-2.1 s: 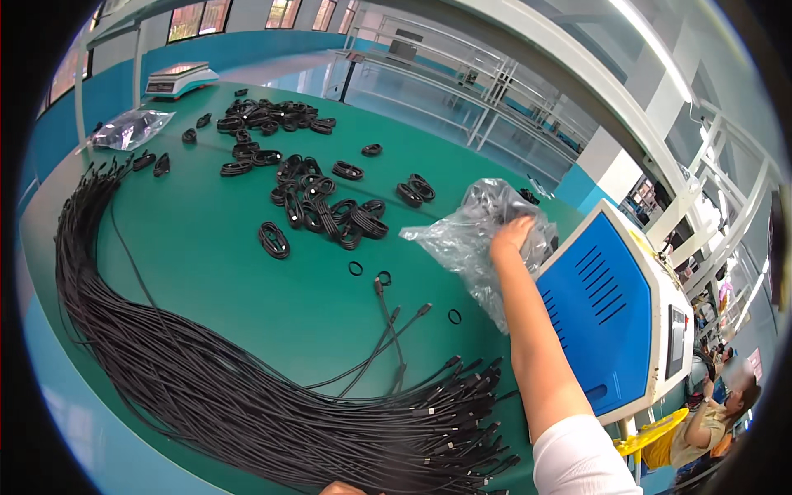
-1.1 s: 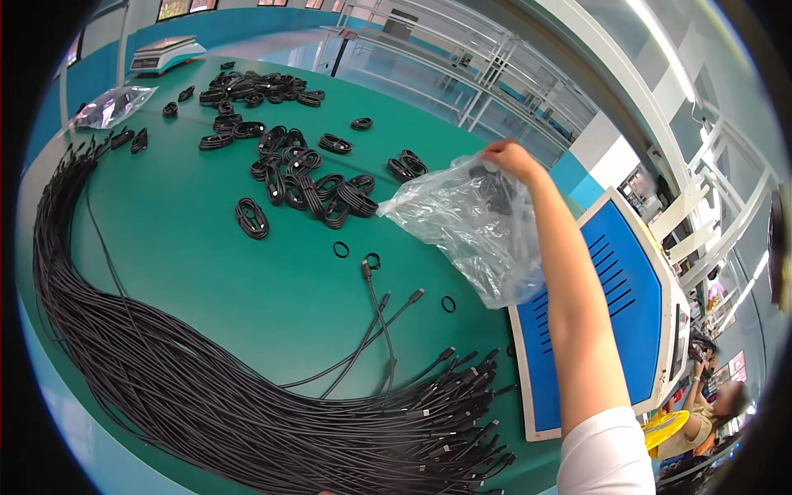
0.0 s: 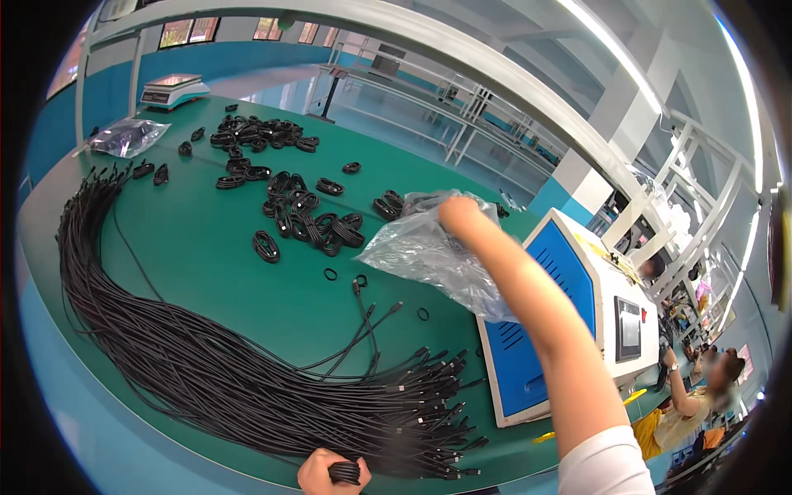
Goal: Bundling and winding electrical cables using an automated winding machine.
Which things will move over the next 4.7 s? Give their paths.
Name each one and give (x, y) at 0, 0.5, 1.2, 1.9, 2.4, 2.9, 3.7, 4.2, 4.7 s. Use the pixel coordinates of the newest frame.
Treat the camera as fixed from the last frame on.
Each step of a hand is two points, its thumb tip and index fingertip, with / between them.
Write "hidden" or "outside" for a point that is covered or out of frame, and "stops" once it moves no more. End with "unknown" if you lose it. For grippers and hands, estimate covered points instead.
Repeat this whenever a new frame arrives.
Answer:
clear plastic bag: (439, 251) (419, 269) (430, 248) (424, 258) (432, 252) (424, 264) (449, 268) (462, 267) (462, 267)
coiled black cable: (344, 473) (342, 472) hidden hidden (350, 476) (346, 467) (340, 452) (339, 451) (331, 449)
handful of black rings: hidden hidden hidden hidden hidden hidden (465, 234) (502, 211) (525, 179)
left hand: (361, 461)/(342, 467) (359, 457)/(341, 462) (360, 464)/(343, 467) (368, 469)/(350, 472) (366, 467)/(347, 472) (359, 456)/(340, 462) (359, 446)/(339, 449) (357, 446)/(335, 450) (349, 444)/(329, 447)
right hand: (447, 218)/(447, 216) (428, 254)/(419, 257) (445, 225)/(447, 224) (436, 233)/(436, 226) (454, 226)/(454, 224) (446, 240)/(449, 236) (476, 229)/(473, 230) (506, 212)/(501, 208) (533, 176)/(529, 170)

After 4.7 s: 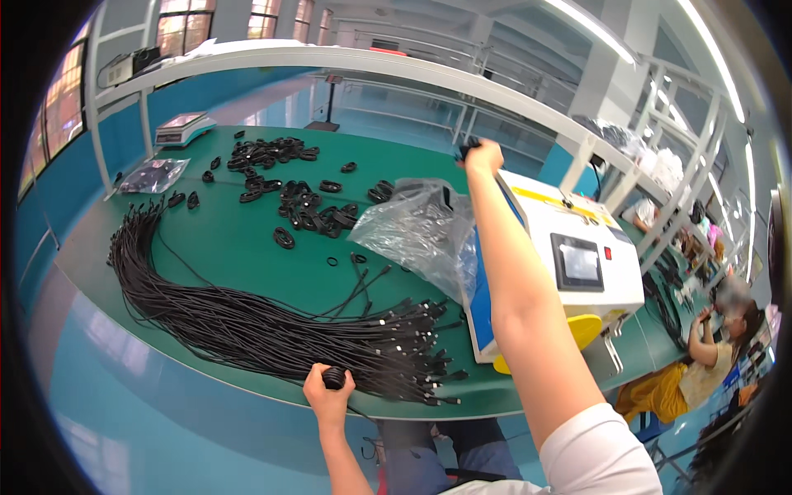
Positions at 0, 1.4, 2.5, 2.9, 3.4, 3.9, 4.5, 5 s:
coiled black cable: (333, 377) (342, 406) (366, 412) (371, 424) (392, 431) (399, 432) (528, 435) (522, 444)
handful of black rings: (468, 151) (593, 394) (609, 340) stops
small black ring: hidden hidden hidden hidden (602, 338) (607, 333) (563, 413) (551, 423)
left hand: (347, 373)/(330, 375) (358, 394)/(345, 397) (387, 405)/(366, 399) (389, 413)/(370, 409) (408, 422)/(396, 419) (409, 428)/(402, 428) (539, 446)/(543, 419) (539, 453)/(539, 425)
right hand: (474, 146)/(471, 143) (583, 398)/(582, 385) (597, 336)/(598, 319) (612, 336)/(610, 332) (603, 339)/(604, 339) (609, 332)/(609, 331) (566, 415)/(569, 411) (555, 420)/(555, 416)

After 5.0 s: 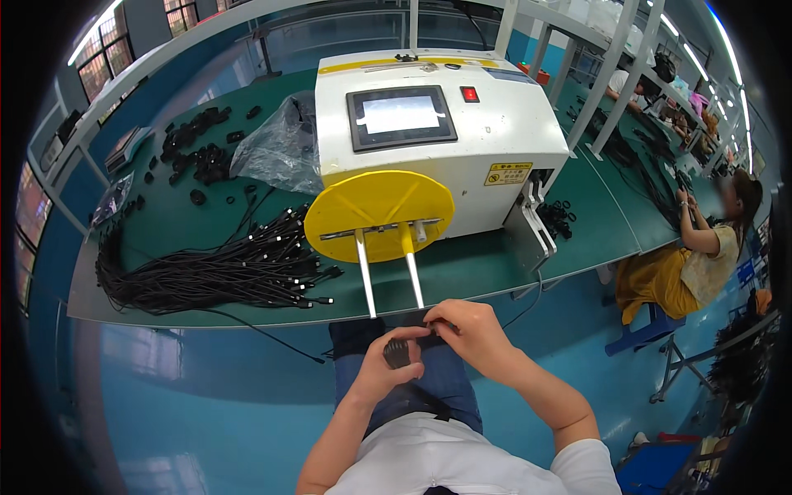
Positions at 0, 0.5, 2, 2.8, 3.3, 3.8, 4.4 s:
coiled black cable: (397, 354) (416, 376) (412, 344) (432, 334) (434, 335) (438, 327) (428, 329)
small black ring: (429, 328) (437, 350) hidden hidden hidden hidden hidden
left hand: (422, 368)/(424, 331) (431, 391)/(445, 367) (423, 362)/(415, 336) (407, 314)/(411, 318) (428, 327)/(427, 321) (420, 335)/(417, 316) (429, 334)/(430, 303)
right hand: (438, 325)/(433, 319) (437, 331)/(427, 332) (418, 352)/(409, 346) (448, 331)/(443, 329) (442, 329)/(435, 328) (450, 314)/(445, 318) (432, 312)/(432, 325)

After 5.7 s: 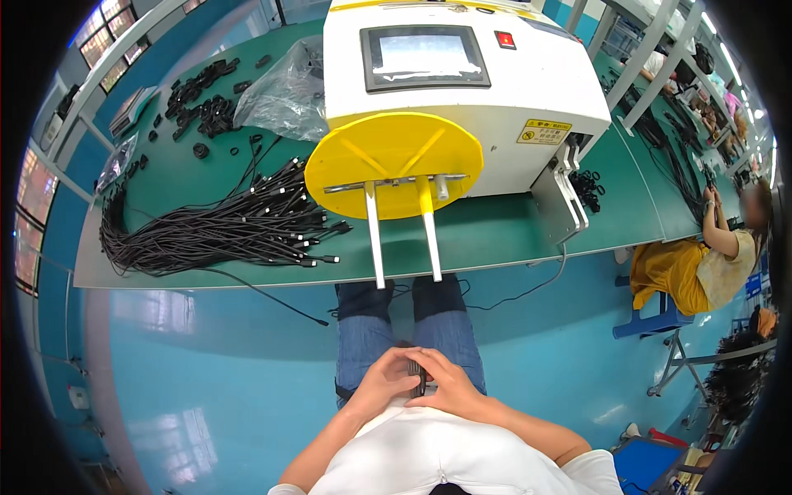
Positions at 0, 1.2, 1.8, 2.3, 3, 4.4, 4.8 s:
coiled black cable: (417, 375) (438, 306) (444, 314) (455, 303) (443, 299) (427, 336) (410, 346)
left hand: (419, 380)/(418, 353) (418, 311)/(420, 294) (433, 330)/(439, 317) (445, 319)/(445, 313) (444, 315)/(452, 309) (419, 340)/(426, 311) (423, 354)/(424, 332)
right hand: (409, 404)/(407, 353) (451, 307)/(441, 287) (459, 304)/(445, 289) (461, 292)/(452, 273) (451, 294)/(448, 262) (430, 351)/(430, 326) (418, 369)/(420, 352)

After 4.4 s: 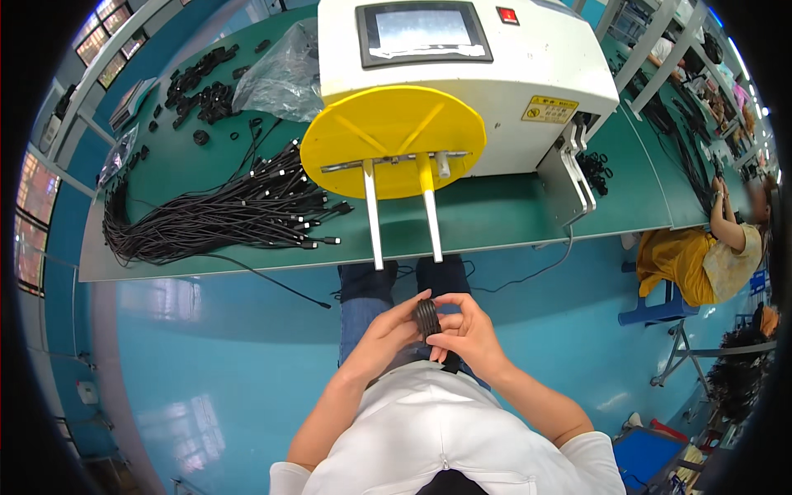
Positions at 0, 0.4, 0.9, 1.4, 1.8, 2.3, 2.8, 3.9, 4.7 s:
coiled black cable: (428, 319) (412, 329) (396, 327) (422, 347) (433, 321) (423, 317) (439, 306) (393, 293) (396, 289)
left hand: (420, 323)/(428, 294) (424, 337)/(426, 315) (409, 329)/(415, 324) (429, 363)/(426, 339) (435, 338)/(432, 309) (426, 334)/(424, 321) (437, 317)/(428, 310) (394, 305)/(388, 290) (402, 301)/(396, 278)
right hand: (432, 334)/(432, 309) (419, 353)/(422, 336) (431, 354)/(425, 343) (418, 349)/(407, 332) (444, 312)/(425, 286) (438, 301)/(421, 303) (449, 275)/(440, 291) (403, 304)/(401, 292) (412, 290)/(398, 263)

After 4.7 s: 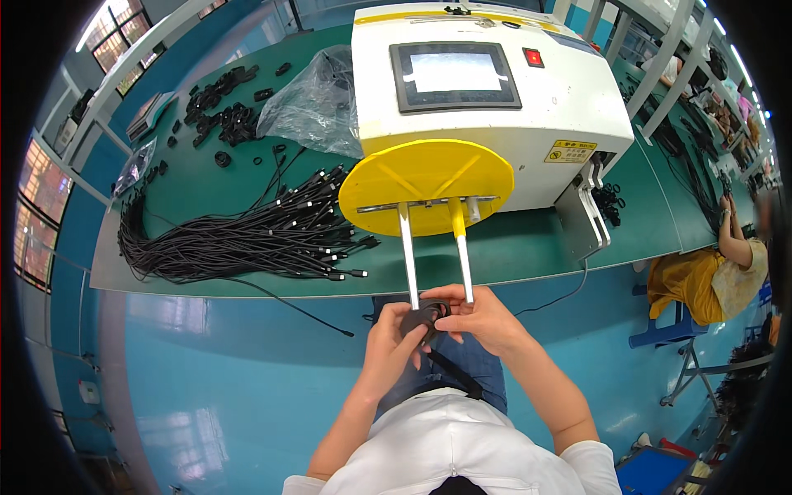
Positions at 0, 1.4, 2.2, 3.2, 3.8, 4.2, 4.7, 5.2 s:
coiled black cable: (423, 322) (426, 329) (425, 326) (407, 321) (347, 310) (321, 280) (302, 227) (295, 223)
left hand: (428, 332)/(422, 311) (433, 341)/(437, 307) (420, 326)/(416, 297) (390, 305)/(397, 288) (315, 304)/(335, 278) (290, 265)/(309, 241) (317, 229)/(285, 190) (307, 228)/(295, 203)
right hand: (439, 324)/(426, 297) (433, 318)/(423, 304) (433, 324)/(427, 297) (421, 349)/(422, 308) (384, 322)/(384, 290) (418, 293)/(415, 277) (437, 271)/(435, 262) (438, 273)/(436, 265)

